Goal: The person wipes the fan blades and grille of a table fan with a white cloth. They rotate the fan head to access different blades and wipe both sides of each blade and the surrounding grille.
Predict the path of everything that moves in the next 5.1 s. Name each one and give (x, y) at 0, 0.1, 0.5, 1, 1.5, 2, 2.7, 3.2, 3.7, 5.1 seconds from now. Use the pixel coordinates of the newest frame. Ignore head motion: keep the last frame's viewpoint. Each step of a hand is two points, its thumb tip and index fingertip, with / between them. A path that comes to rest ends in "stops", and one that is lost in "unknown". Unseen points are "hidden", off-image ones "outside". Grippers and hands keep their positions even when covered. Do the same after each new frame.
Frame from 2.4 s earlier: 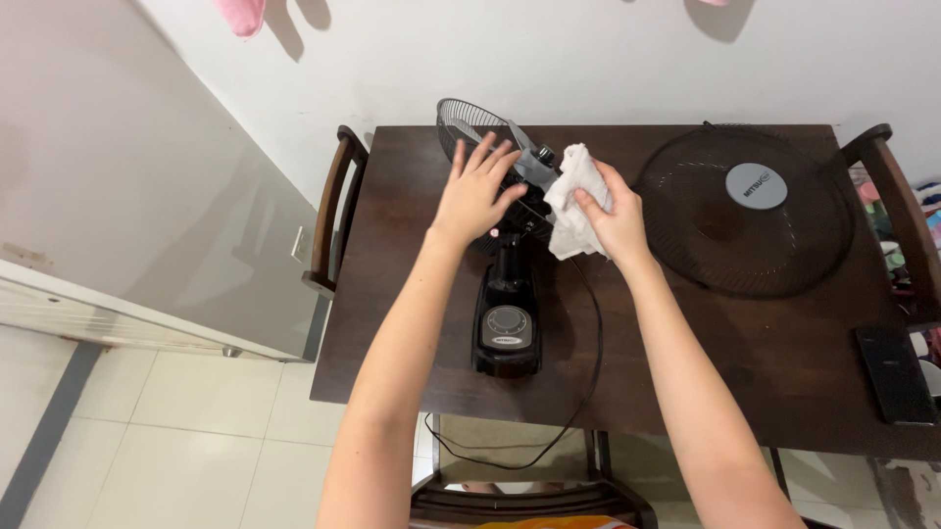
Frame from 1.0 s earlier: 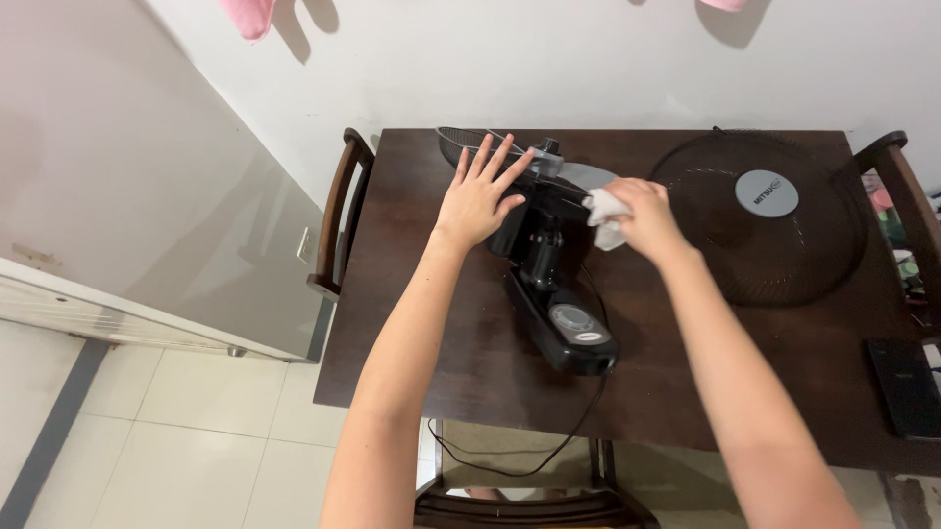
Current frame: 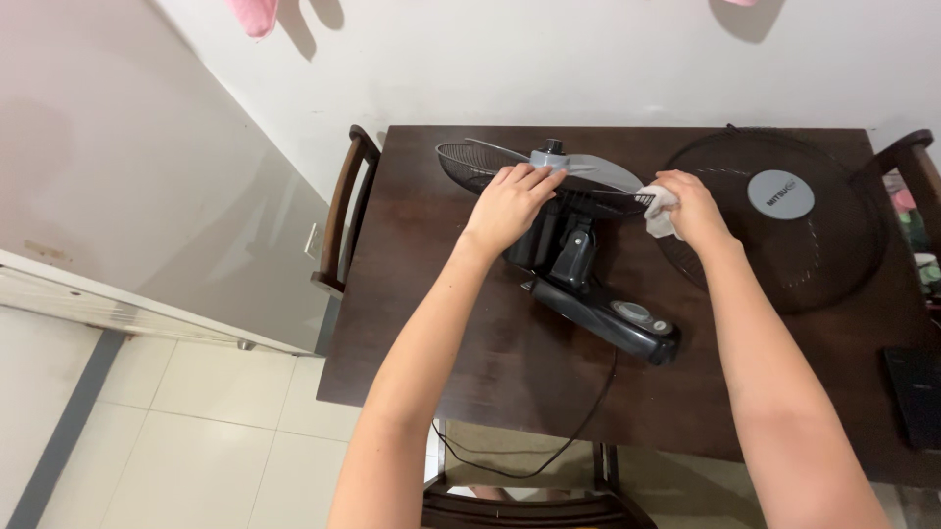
white cloth: (656, 210) (654, 208) (650, 195) (611, 192) (640, 206) (635, 198) (615, 195) (613, 195) (612, 199) (596, 205)
left hand: (549, 196)/(559, 170) (544, 195)/(559, 170) (541, 193)/(565, 167) (556, 188)/(566, 168) (560, 189)/(566, 172) (557, 188)/(565, 172) (545, 187)/(547, 168) (541, 196)/(544, 192) (551, 198)/(555, 181) (544, 211)/(563, 182)
right hand: (662, 202)/(642, 179) (661, 199)/(641, 170) (650, 192)/(661, 151) (594, 204)/(588, 174) (658, 204)/(647, 170) (624, 199)/(615, 170) (607, 198)/(592, 177) (620, 191)/(596, 176) (616, 195)/(595, 179) (568, 231)/(605, 193)

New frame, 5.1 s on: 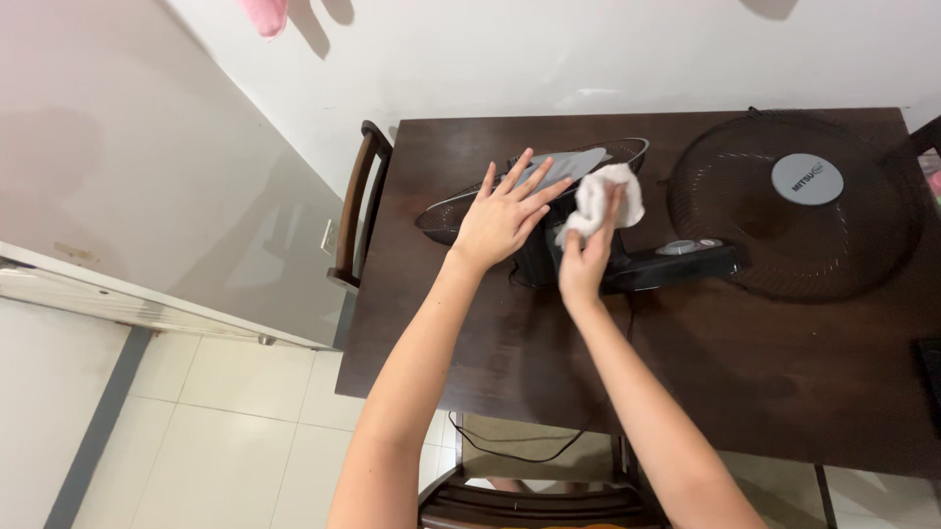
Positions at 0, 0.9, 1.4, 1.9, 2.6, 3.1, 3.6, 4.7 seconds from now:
white cloth: (603, 201) (614, 208) (617, 225) (596, 216) (583, 225) (593, 202) (589, 184) (581, 228)
left hand: (547, 210)/(566, 179) (547, 209)/(564, 185) (555, 209)/(570, 186) (559, 212)/(574, 189) (555, 211)/(569, 189) (551, 209)/(566, 189) (541, 214)/(549, 201) (558, 211)/(574, 187)
right hand: (574, 230)/(611, 188) (617, 191)/(635, 164) (635, 213)/(656, 193) (585, 213)/(601, 196) (613, 213)/(588, 189) (579, 208)/(597, 186) (557, 190)/(587, 144) (609, 212)/(588, 186)

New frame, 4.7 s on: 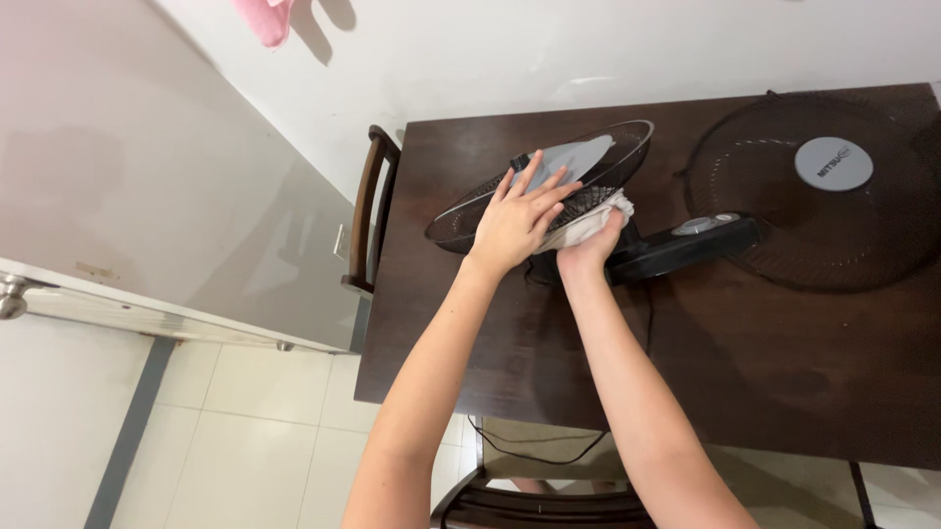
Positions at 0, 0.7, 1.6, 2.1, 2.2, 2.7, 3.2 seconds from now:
white cloth: (588, 222) (591, 221) (611, 182) (588, 222) stops
left hand: (562, 207)/(577, 181) (570, 204)/(582, 175) (587, 195)/(592, 168) (581, 192)/(589, 168) (581, 194)/(589, 168) (579, 199)/(583, 173) (581, 191)/(581, 163)
right hand: (617, 205)/(594, 178) (611, 204)/(594, 182) (613, 176)/(620, 155) (601, 212)/(573, 193) (598, 213)/(571, 190) (597, 217)/(568, 196) (592, 215)/(580, 204)

